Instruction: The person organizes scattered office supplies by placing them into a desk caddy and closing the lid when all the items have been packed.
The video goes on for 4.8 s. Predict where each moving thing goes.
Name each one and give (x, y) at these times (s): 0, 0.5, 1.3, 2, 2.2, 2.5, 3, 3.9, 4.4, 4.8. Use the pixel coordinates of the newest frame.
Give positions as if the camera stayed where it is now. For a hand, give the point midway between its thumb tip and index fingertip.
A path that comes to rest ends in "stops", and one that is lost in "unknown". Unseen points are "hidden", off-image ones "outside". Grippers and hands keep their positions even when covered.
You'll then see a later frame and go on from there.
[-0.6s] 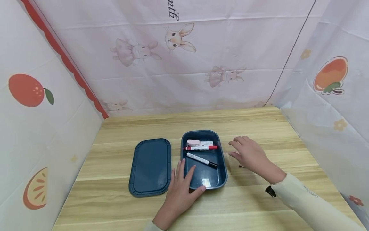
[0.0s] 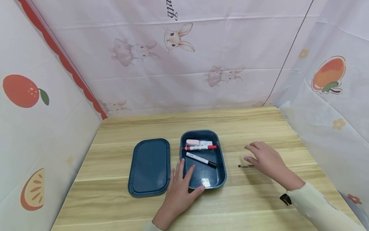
clear pen with black grip: (249, 166) (249, 166) (260, 164) (259, 164) (259, 164) (258, 160) (252, 156) (230, 148) (213, 147) (203, 148)
right hand: (242, 153) (258, 160) (265, 167) (267, 167) (267, 167) (265, 165) (260, 160) (240, 150) (225, 148) (214, 148)

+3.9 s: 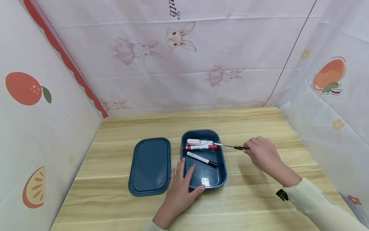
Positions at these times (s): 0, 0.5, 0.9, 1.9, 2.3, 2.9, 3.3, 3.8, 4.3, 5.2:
clear pen with black grip: (232, 147) (215, 147) (204, 147) (201, 150) stops
right hand: (241, 150) (226, 148) (215, 148) (209, 150) (208, 150) (207, 151) (203, 158) (194, 169) (177, 182) (161, 190)

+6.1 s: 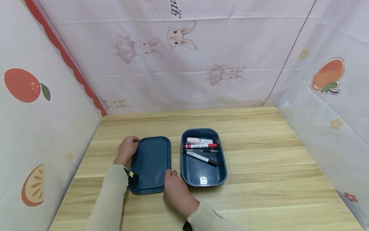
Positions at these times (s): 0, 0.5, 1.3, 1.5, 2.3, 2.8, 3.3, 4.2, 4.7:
dark blue plastic lid: (150, 164) (150, 165) (145, 164) (151, 161) (184, 154) (200, 155) (205, 156) (207, 153) (205, 148)
left hand: (136, 141) (135, 142) (129, 139) (132, 137) (158, 130) (174, 129) (182, 129) (189, 130) (223, 168)
right hand: (167, 181) (167, 180) (163, 178) (169, 174) (206, 162) (225, 150) (217, 126) (217, 124) (218, 121)

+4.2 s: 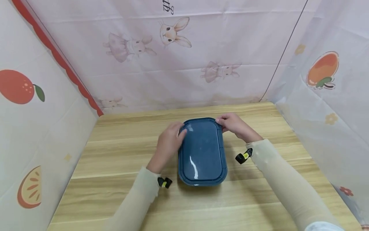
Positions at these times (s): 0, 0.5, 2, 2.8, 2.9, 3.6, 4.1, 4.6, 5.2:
dark blue plastic lid: (202, 151) (200, 147) (197, 137) (190, 135) (192, 137) (193, 141) (199, 135) (201, 147) (199, 152)
left hand: (185, 129) (219, 166) (198, 156) (162, 149) (162, 150) (161, 153) (170, 155) (179, 168) (177, 173)
right hand: (213, 121) (214, 119) (210, 106) (222, 114) (221, 117) (218, 122) (217, 108) (208, 119) (207, 126)

